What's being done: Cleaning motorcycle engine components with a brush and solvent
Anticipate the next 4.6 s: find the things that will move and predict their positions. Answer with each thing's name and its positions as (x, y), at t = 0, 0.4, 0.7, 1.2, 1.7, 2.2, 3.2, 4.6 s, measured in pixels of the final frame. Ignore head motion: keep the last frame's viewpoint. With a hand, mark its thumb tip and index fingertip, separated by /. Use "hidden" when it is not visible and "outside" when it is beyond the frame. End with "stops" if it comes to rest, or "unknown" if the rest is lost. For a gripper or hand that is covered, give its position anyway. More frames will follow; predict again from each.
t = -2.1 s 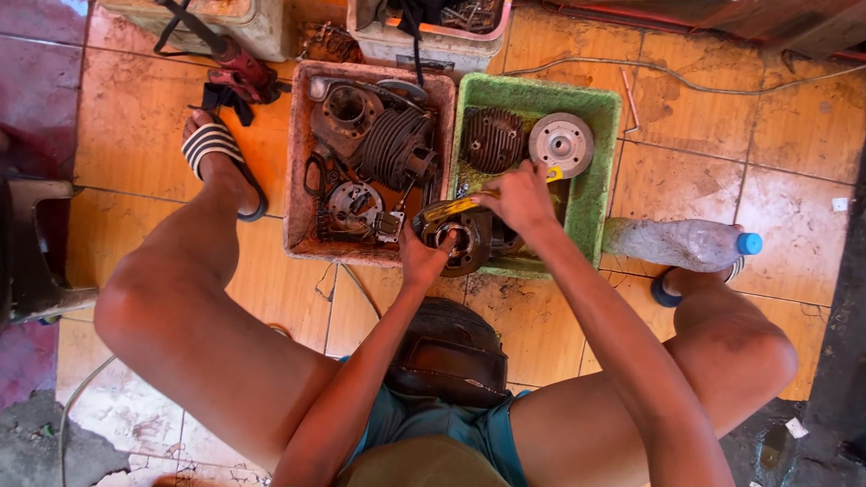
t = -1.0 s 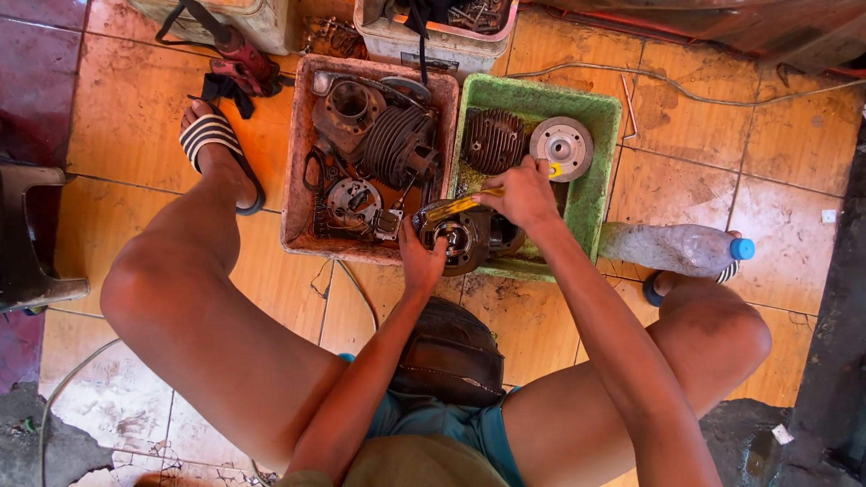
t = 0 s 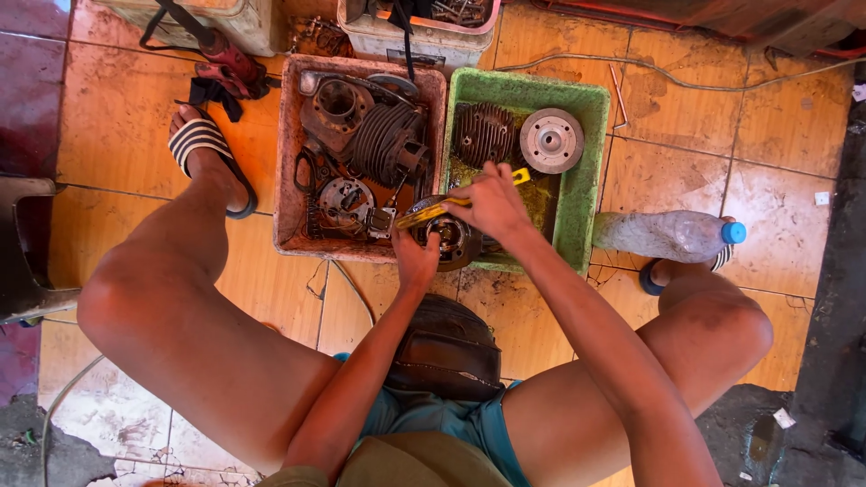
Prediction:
yellow-handled wire brush: (463, 200) (462, 200) (460, 200) (480, 205) (509, 219) (509, 241) (489, 276) (507, 247)
right hand: (448, 210)/(455, 196) (447, 209)/(455, 196) (446, 209)/(452, 195) (464, 212)/(475, 202) (506, 223)/(516, 224) (499, 236)/(511, 248) (480, 263)/(486, 278) (500, 255)/(510, 255)

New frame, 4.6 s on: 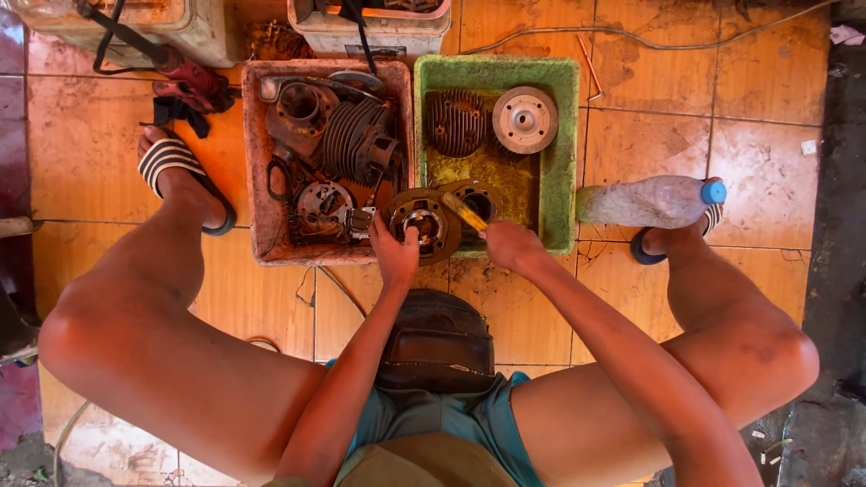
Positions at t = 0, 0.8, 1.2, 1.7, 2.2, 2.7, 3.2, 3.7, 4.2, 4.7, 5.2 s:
yellow-handled wire brush: (487, 231) (492, 248) (494, 246) (506, 217) (465, 218) (482, 219) (466, 251) (451, 264) (445, 269) (443, 274) (437, 272)
right hand: (481, 241)/(493, 239) (478, 261)/(487, 258) (484, 249)/(488, 260) (492, 222)/(495, 218) (456, 228)/(461, 218) (472, 229)/(484, 222) (453, 255)/(465, 256) (434, 263)/(448, 257) (438, 268)/(448, 254) (449, 285)/(448, 277) (426, 275)/(435, 267)

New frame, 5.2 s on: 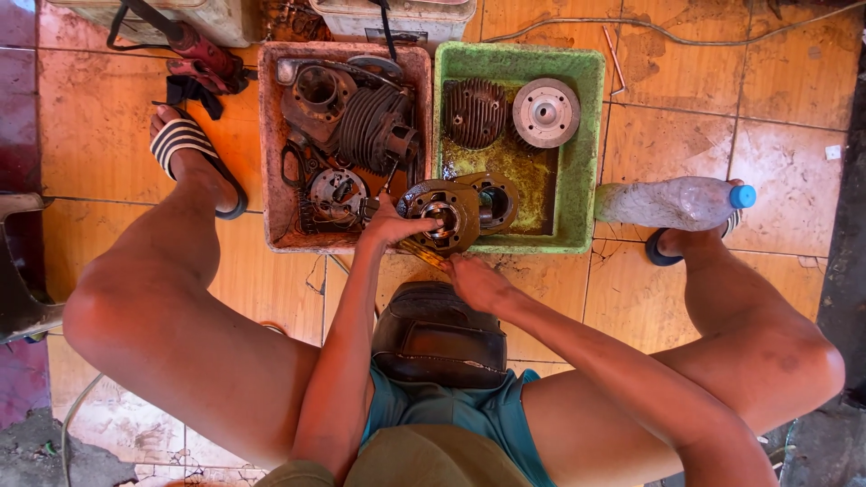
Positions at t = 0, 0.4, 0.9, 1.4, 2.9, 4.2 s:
yellow-handled wire brush: (453, 269) (456, 260) (482, 252) (490, 243) (493, 219) (505, 207)
right hand: (442, 272)/(451, 264) (445, 263)/(458, 260) (475, 259)/(492, 277) (481, 252)/(498, 257) (479, 229)/(491, 223) (494, 218)/(505, 214)

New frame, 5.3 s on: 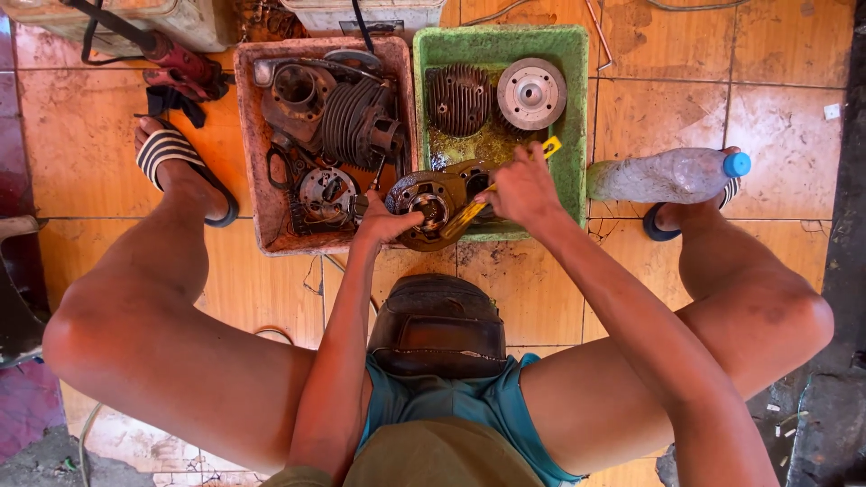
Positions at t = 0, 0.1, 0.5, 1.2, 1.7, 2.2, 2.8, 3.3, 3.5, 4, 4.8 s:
yellow-handled wire brush: (498, 189) (477, 208) (477, 208) (491, 197) (469, 215) (485, 193) (480, 198) (486, 196) (495, 189) (477, 206) (487, 194)
right hand: (486, 204)/(500, 196) (463, 221)/(478, 214) (466, 221)/(479, 215) (479, 211)/(492, 205) (455, 227)/(469, 221) (472, 205)/(484, 198) (467, 212)/(479, 205) (472, 211)/(483, 204) (483, 200)/(494, 194) (464, 222)/(477, 208) (474, 209)/(485, 198)

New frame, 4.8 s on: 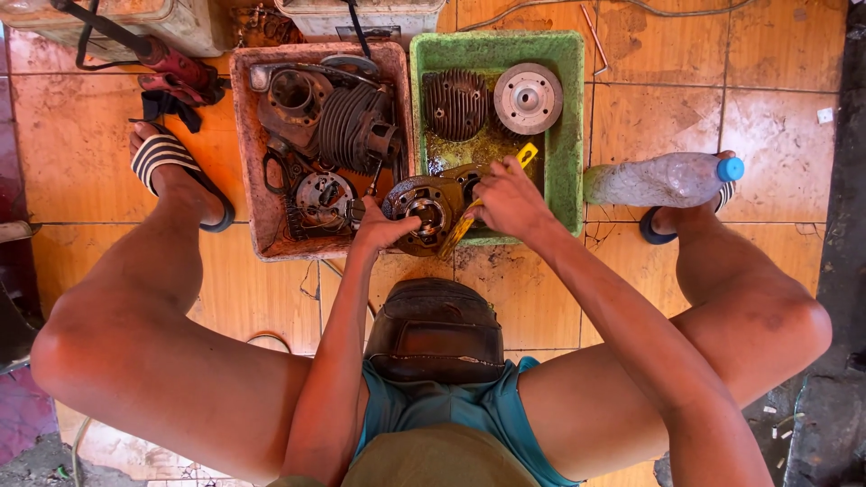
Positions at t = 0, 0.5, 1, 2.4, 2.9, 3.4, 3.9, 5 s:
yellow-handled wire brush: (486, 200) (491, 192) (489, 208) (468, 229) (463, 230) (461, 221) (455, 217) (464, 214)
right hand: (472, 215)/(483, 204) (475, 206)/(489, 199) (474, 223)/(487, 213) (467, 232)/(470, 221) (459, 231)/(467, 219) (458, 221)/(463, 209) (453, 216)/(459, 204) (463, 213)/(465, 189)

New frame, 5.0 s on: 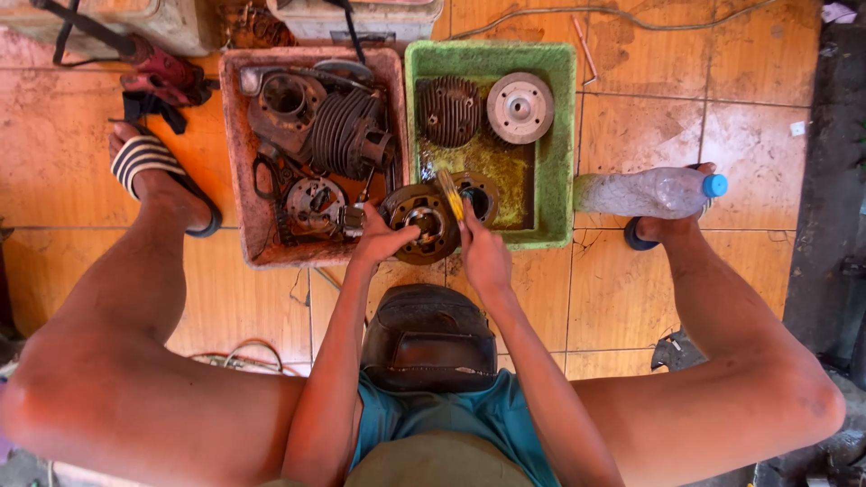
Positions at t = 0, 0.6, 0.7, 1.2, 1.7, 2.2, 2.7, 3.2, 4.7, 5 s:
yellow-handled wire brush: (464, 227) (465, 248) (468, 248) (468, 250) (458, 186) (454, 173) (450, 180) (482, 173) (449, 177) (489, 177)
right hand: (463, 227)/(464, 202) (463, 254)/(465, 240) (466, 255)/(470, 234) (468, 255)/(472, 233) (441, 183)/(448, 179) (439, 183)/(444, 180) (433, 192)/(444, 183) (463, 188)/(474, 179) (432, 187)/(440, 179) (468, 189)/(479, 183)

